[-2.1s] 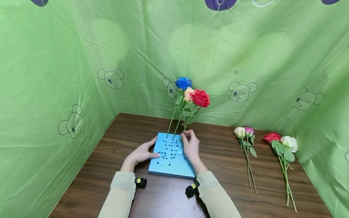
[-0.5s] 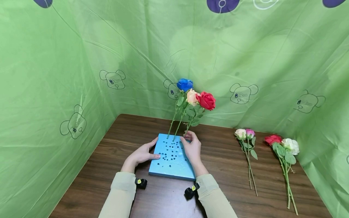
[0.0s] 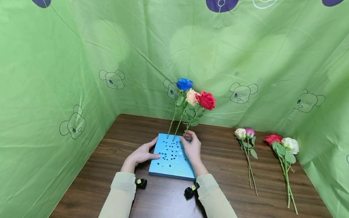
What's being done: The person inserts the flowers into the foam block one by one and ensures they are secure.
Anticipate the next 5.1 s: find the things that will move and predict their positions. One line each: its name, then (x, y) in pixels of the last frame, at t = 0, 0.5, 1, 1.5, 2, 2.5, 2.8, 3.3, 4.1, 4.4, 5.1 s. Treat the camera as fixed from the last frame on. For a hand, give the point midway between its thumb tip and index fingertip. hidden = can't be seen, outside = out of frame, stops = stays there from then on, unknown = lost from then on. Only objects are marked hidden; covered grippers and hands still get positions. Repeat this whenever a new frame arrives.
right hand: (182, 135) (183, 135) (183, 135) (192, 135) (212, 141) (233, 153) (240, 158) (250, 161) (253, 169) stops

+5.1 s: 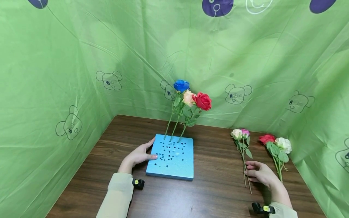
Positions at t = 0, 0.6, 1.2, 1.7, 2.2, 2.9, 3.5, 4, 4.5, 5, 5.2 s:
pale peach rose: (240, 148) (241, 149) (245, 148) (246, 147) (246, 144) (243, 128) (242, 124) (240, 121) (221, 118) (204, 120) (201, 120)
right hand: (246, 169) (247, 170) (249, 169) (250, 169) (249, 166) (237, 154) (225, 150) (220, 146) (202, 145) (187, 143) (182, 142)

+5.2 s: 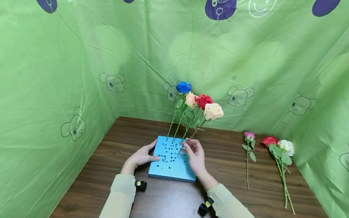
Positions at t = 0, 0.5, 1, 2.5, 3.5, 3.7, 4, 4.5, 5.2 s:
pale peach rose: (204, 122) (186, 123) (191, 120) (179, 116) stops
right hand: (184, 144) (174, 141) (176, 139) (172, 141) stops

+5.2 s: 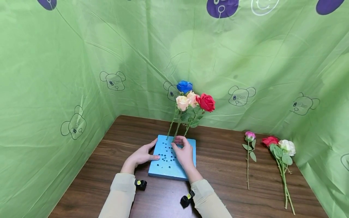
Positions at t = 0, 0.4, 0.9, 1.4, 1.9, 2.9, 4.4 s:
pink rose: (248, 151) (248, 151) (248, 151) (248, 151) (248, 151) (248, 150) (245, 139)
right hand: (172, 141) (172, 141) (179, 139) (201, 141) (230, 148) (248, 162) (242, 158)

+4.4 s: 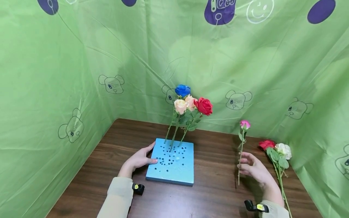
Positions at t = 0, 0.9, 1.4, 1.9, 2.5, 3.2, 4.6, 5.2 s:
pink rose: (242, 142) (245, 121) (244, 121) (228, 123) (211, 127) (202, 132) (198, 132) (197, 132)
right hand: (239, 161) (234, 147) (227, 144) (208, 142) (188, 142) (183, 144) (179, 145) (179, 147)

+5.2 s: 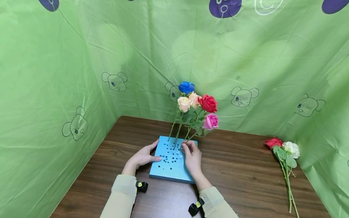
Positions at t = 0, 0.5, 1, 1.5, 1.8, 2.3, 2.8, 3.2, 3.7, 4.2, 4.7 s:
pink rose: (201, 130) (198, 128) (193, 122) (202, 122) (203, 122) (200, 122) (206, 124) stops

